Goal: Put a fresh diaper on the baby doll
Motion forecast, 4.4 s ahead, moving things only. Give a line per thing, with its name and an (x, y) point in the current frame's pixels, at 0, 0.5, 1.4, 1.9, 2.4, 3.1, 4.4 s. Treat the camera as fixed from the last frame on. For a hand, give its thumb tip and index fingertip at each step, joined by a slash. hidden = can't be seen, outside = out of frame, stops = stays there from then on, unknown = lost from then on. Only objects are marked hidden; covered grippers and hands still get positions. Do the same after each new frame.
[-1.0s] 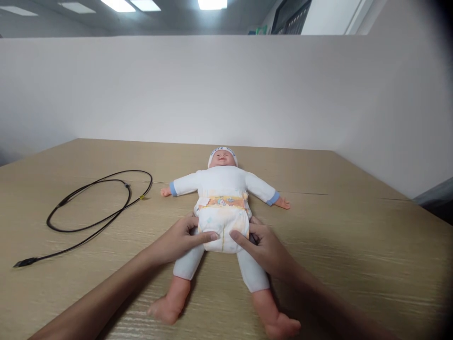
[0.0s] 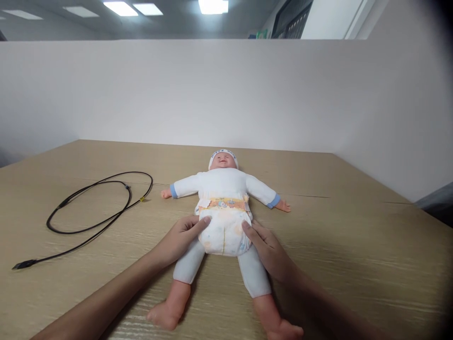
left hand: (213, 217)/(204, 238) (214, 216)/(204, 236) (221, 254)/(222, 236) (219, 251)/(223, 234) (220, 248)/(218, 240) (222, 248)/(222, 239) (222, 252)/(223, 235)
right hand: (243, 221)/(237, 238) (238, 223)/(235, 238) (227, 251)/(228, 231) (231, 253)/(228, 235) (230, 250)/(230, 234) (229, 249)/(232, 240) (227, 253)/(225, 239)

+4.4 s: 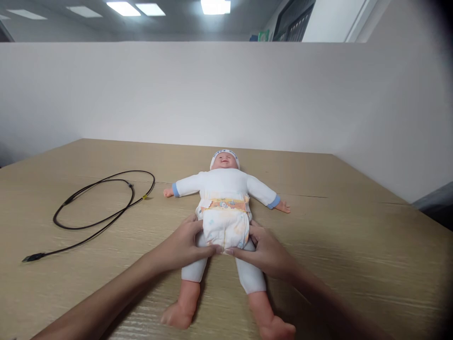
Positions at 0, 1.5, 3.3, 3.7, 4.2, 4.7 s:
left hand: (222, 247)/(223, 232) (220, 247)/(224, 230) (203, 207)/(203, 223) (202, 208)/(198, 224) (193, 201)/(196, 204) (199, 209)/(201, 204)
right hand: (227, 249)/(225, 236) (234, 255)/(227, 229) (246, 222)/(237, 223) (249, 223)/(248, 227) (260, 212)/(260, 204) (254, 222)/(247, 202)

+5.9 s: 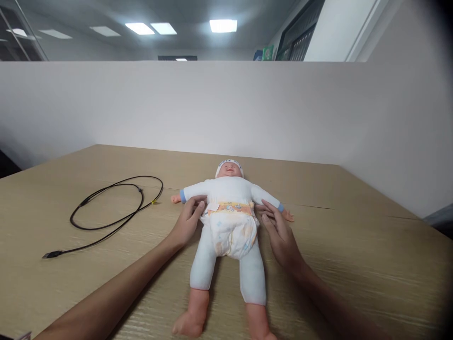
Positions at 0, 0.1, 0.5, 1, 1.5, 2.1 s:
left hand: (204, 201)/(208, 199) (210, 200)/(210, 200) (216, 200)/(210, 206) (196, 194)/(192, 186) (197, 202)/(195, 190) (208, 211)/(204, 204)
right hand: (265, 214)/(262, 202) (260, 208)/(257, 202) (252, 205)/(252, 210) (264, 204)/(266, 203) (266, 211)/(267, 203) (257, 211)/(259, 208)

